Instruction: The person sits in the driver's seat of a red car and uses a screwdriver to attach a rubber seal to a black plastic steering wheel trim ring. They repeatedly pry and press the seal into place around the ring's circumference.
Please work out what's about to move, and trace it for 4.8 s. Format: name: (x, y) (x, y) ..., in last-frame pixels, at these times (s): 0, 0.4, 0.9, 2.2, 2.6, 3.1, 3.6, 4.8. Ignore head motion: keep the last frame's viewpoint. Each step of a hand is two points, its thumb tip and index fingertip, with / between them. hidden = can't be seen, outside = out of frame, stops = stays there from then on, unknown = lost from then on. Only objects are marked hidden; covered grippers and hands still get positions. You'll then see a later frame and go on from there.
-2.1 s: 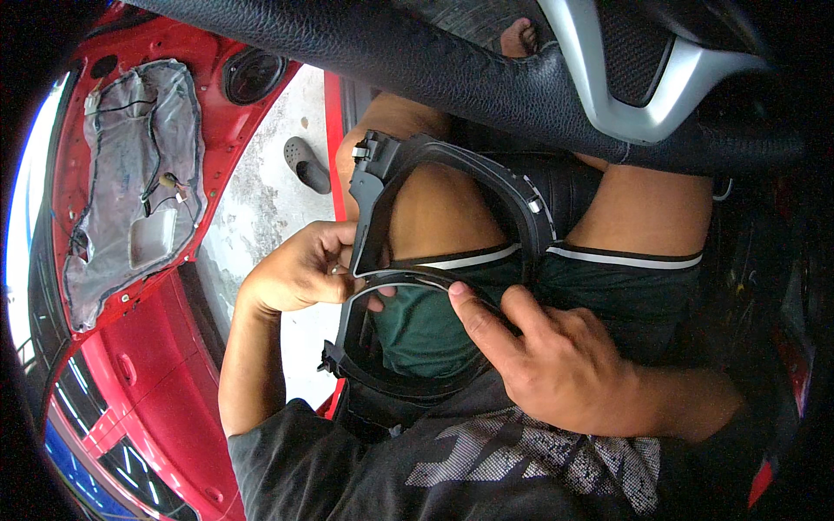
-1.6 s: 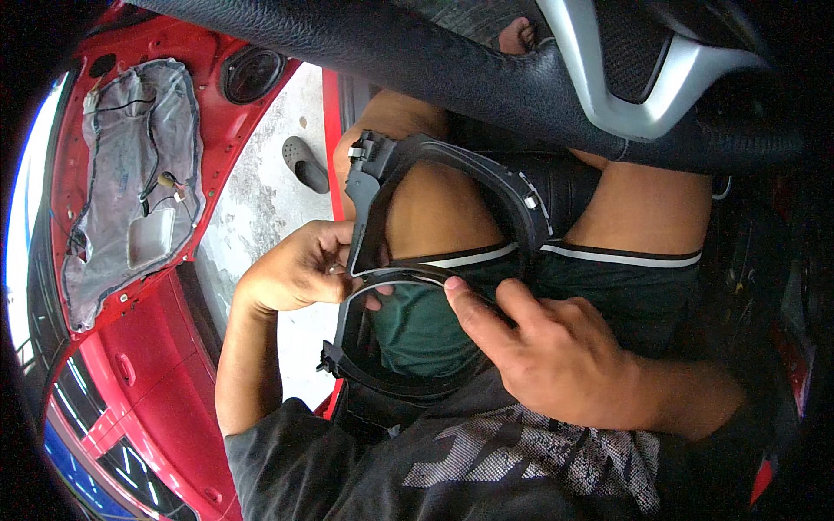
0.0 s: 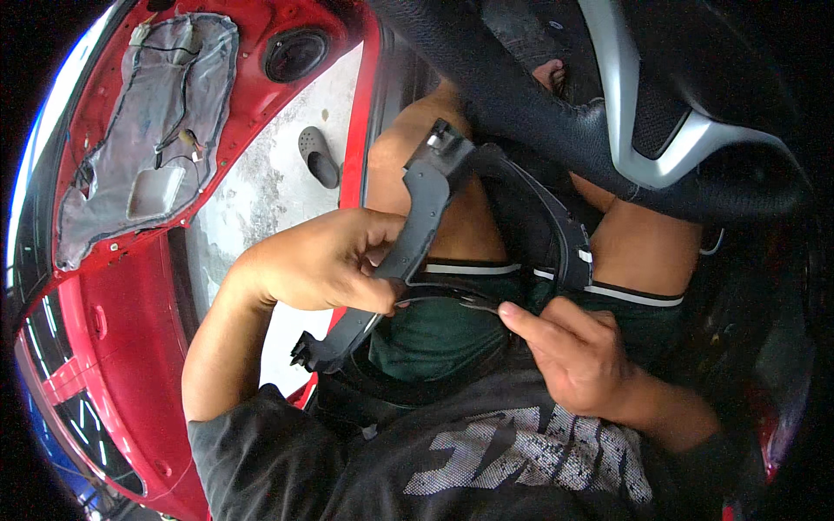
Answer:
black plastic gauge bezel with silver ring: (450, 287) (457, 293) (457, 288) (424, 274) (459, 279) (490, 301) (484, 299) (459, 284)
metal forked pry tool: (487, 306) (524, 329) (571, 315) (492, 207) (494, 303) (544, 347) (514, 324) (498, 300)
left hand: (381, 301)/(413, 272) (404, 318)/(428, 278) (410, 300)/(431, 271) (413, 278)/(455, 238) (424, 289)/(446, 247) (459, 315)/(476, 264) (477, 314)/(482, 274) (432, 297)/(460, 261)
right hand: (532, 345)/(500, 307) (555, 353)/(530, 331) (607, 330)/(581, 313) (554, 92)/(500, 255) (618, 469)/(577, 391) (630, 518)/(595, 443) (627, 493)/(581, 409) (510, 303)/(494, 285)

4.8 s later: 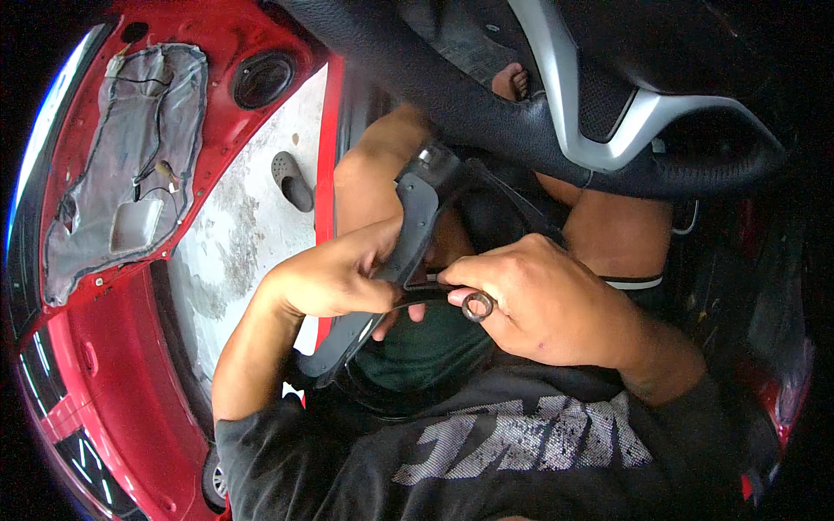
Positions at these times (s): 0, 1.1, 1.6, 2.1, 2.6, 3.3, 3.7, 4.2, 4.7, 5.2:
black plastic gauge bezel with silver ring: (430, 289) (441, 294) (424, 294) (420, 288) (420, 285) (418, 281) (413, 272) (402, 273) (415, 277) (446, 294)
metal forked pry tool: (469, 301) (549, 325) (463, 324) (495, 347) (463, 316) (454, 315) (391, 311) (393, 306) (547, 303) (573, 347)
left hand: (405, 303)/(429, 267) (408, 331)/(441, 271) (388, 326)/(429, 268) (387, 308)/(426, 249) (382, 304)/(422, 250) (384, 298)/(427, 245) (393, 285)/(430, 240) (391, 269)/(416, 251) (377, 282)/(406, 251) (411, 331)/(448, 258)
right hand: (481, 302)/(464, 287) (537, 319)/(519, 293) (471, 331)/(441, 300) (518, 397)/(537, 348) (479, 329)/(485, 318) (458, 342)/(464, 325) (411, 352)/(401, 337) (409, 336)/(402, 318) (595, 340)/(606, 302) (625, 402)/(638, 352)

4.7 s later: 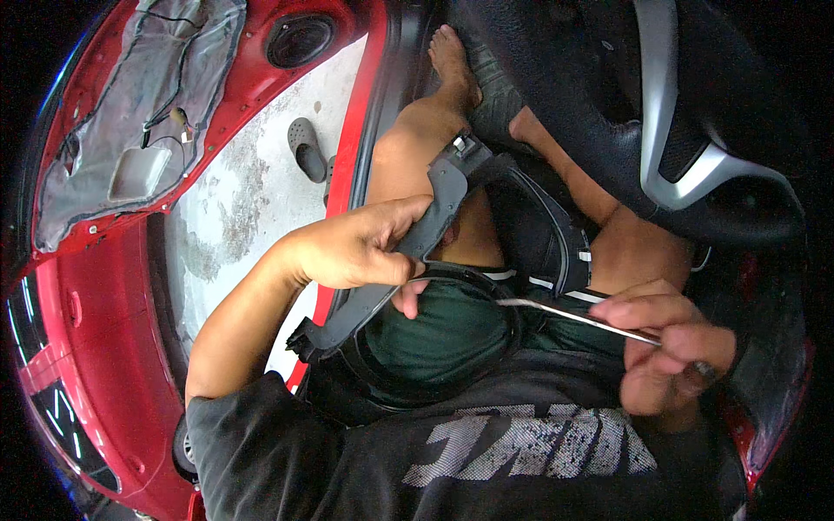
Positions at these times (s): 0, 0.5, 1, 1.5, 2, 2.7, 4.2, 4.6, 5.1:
black plastic gauge bezel with silver ring: (450, 274) (486, 298) (501, 311) (457, 288) (355, 306) (412, 323) (308, 245) (351, 179) (407, 212)
metal forked pry tool: (606, 326) (617, 370) (624, 391) (611, 370) hidden hidden hidden hidden hidden
yellow and black screwdriver: hidden hidden hidden (726, 370) hidden hidden (575, 234) (487, 348) (462, 393)
left hand: (409, 274)/(443, 244) (447, 332)/(489, 259) (450, 340)/(491, 278) (403, 285)/(427, 231) (314, 320)/(298, 226) (400, 353)/(364, 235) (273, 234)/(276, 165) (346, 215)/(285, 187) (367, 223)/(344, 208)
right hand: (644, 367)/(661, 334) (656, 426)/(675, 382) (635, 432)/(655, 405) (650, 368)/(664, 357) (686, 298)/(691, 289) (654, 371)/(661, 344) (522, 291)/(453, 189) (433, 297)/(400, 214) (455, 453)/(441, 365)

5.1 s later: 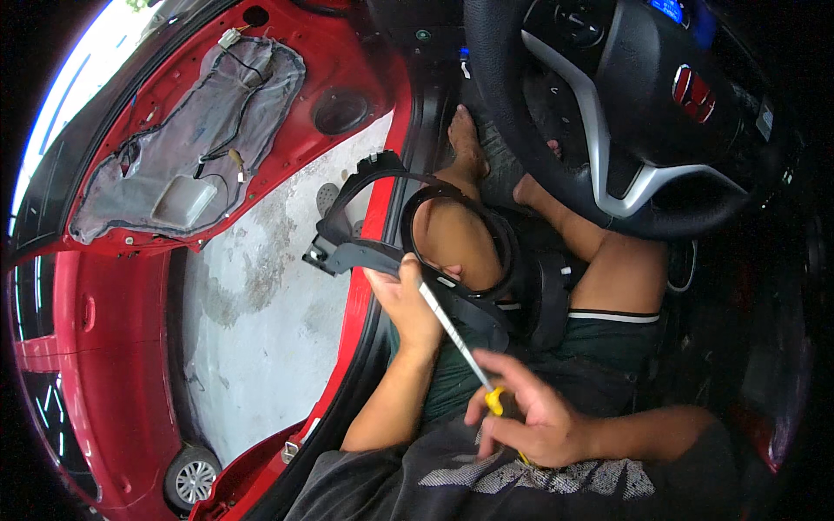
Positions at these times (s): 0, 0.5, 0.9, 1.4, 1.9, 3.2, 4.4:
black plastic gauge bezel with silver ring: (437, 247) (448, 258) (448, 259) (448, 257) (452, 257) (409, 265) (402, 248)
yellow and black screwdriver: (482, 380) (447, 364) (437, 349) (431, 347) (441, 335) (531, 265) (471, 155)
left hand: (407, 254)/(389, 244) (408, 263)/(401, 264) (412, 267)/(399, 259) (416, 267)/(400, 255) (420, 268)/(402, 253) (349, 255)/(358, 245) (347, 270)/(372, 238)
right hand: (479, 427)/(465, 352) (447, 418)/(444, 325) (431, 390)/(428, 307) (419, 372)/(421, 300) (433, 344)/(425, 289) (580, 296)/(548, 240) (607, 210)/(534, 176)

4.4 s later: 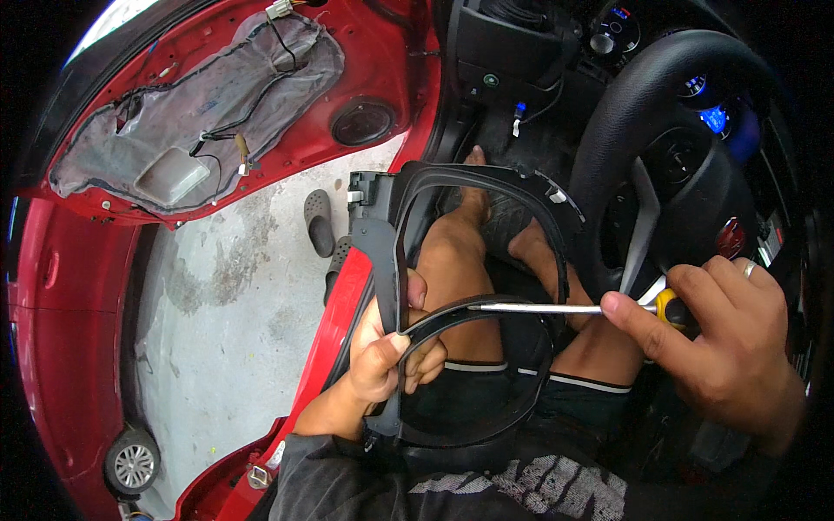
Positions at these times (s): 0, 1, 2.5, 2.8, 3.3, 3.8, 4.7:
black plastic gauge bezel with silver ring: (456, 319) (460, 324) (461, 326) (464, 324) (453, 318) (465, 317) (439, 323)
yellow and black screwdriver: (625, 309) (639, 317) (628, 300) (620, 291) (636, 298) (634, 298) (550, 318)
left hand: (399, 335)/(418, 296) (413, 346)/(423, 308) (423, 344)/(427, 307) (425, 342)/(433, 297) (429, 327)/(435, 292) (442, 336)/(462, 286) (413, 303)/(428, 271)
right hand: (658, 334)/(619, 299) (650, 342)/(605, 305) (646, 327)/(608, 297) (635, 314)/(601, 288) (668, 327)/(629, 287) (671, 314)/(619, 290) (523, 344)/(521, 308)

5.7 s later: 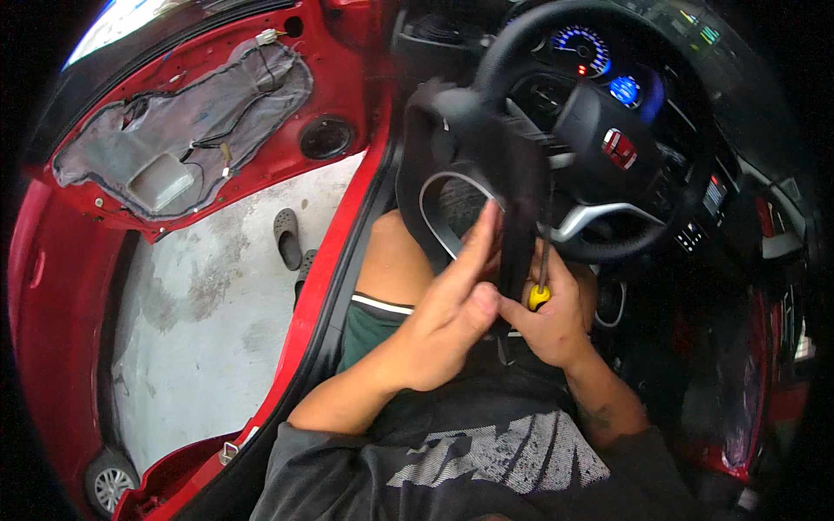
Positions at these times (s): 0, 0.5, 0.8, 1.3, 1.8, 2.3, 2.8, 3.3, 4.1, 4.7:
black plastic gauge bezel with silver ring: (472, 208) (542, 267) (545, 274) (554, 283) (561, 288) (559, 290) (561, 292) (561, 294) (562, 302) (568, 308)
yellow and black screwdriver: (541, 287) (600, 327) (608, 330) (619, 347) (625, 359) (629, 349) (629, 346) (630, 347) (626, 344) (623, 352)
left hand: (486, 289)/(481, 203) (424, 242)/(441, 225) (458, 260)/(464, 241) (470, 279)/(470, 248) (470, 283)/(462, 236) (469, 284)/(461, 237) (467, 283)/(463, 244) (457, 293)/(457, 252) (429, 337)/(441, 273) (417, 365)/(449, 287)
right hand: (494, 300)/(518, 229) (579, 332)/(574, 262) (591, 333)/(577, 268) (592, 353)/(595, 278) (589, 377)/(599, 288) (597, 366)/(607, 289) (602, 349)/(613, 283) (606, 351)/(605, 288) (608, 353)/(599, 295) (612, 356)/(598, 299)

